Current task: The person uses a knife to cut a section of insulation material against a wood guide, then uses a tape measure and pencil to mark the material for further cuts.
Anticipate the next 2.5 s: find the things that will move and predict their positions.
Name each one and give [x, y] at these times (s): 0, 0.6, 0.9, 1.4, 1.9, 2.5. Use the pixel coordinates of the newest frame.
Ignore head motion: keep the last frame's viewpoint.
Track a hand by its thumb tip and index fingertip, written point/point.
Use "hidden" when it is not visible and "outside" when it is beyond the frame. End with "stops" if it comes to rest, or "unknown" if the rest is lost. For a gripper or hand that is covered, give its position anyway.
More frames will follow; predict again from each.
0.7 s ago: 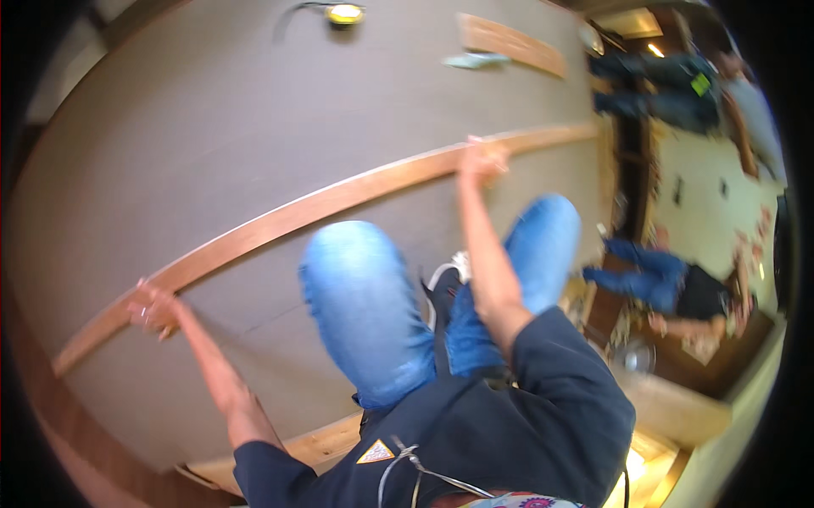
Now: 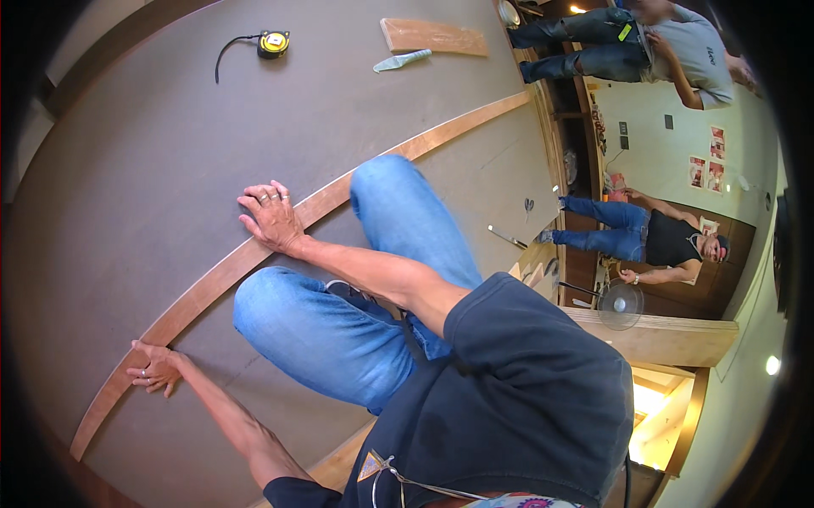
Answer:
long wooden guide strip: [309, 211] [284, 265] stops
light blue utility knife: [402, 60] [402, 60] [395, 67] [233, 122] [68, 266] [45, 306]
left hand: [134, 339]/[130, 370] [137, 341]/[132, 372] [146, 352]/[139, 374] [153, 354]/[142, 374] [156, 349]/[147, 366] [81, 435]/[80, 440]
right hand: [243, 220]/[243, 199] [306, 96]/[295, 81] [406, 67]/[397, 59] [404, 70]/[398, 65] [76, 245]/[66, 240] [64, 285]/[52, 273]

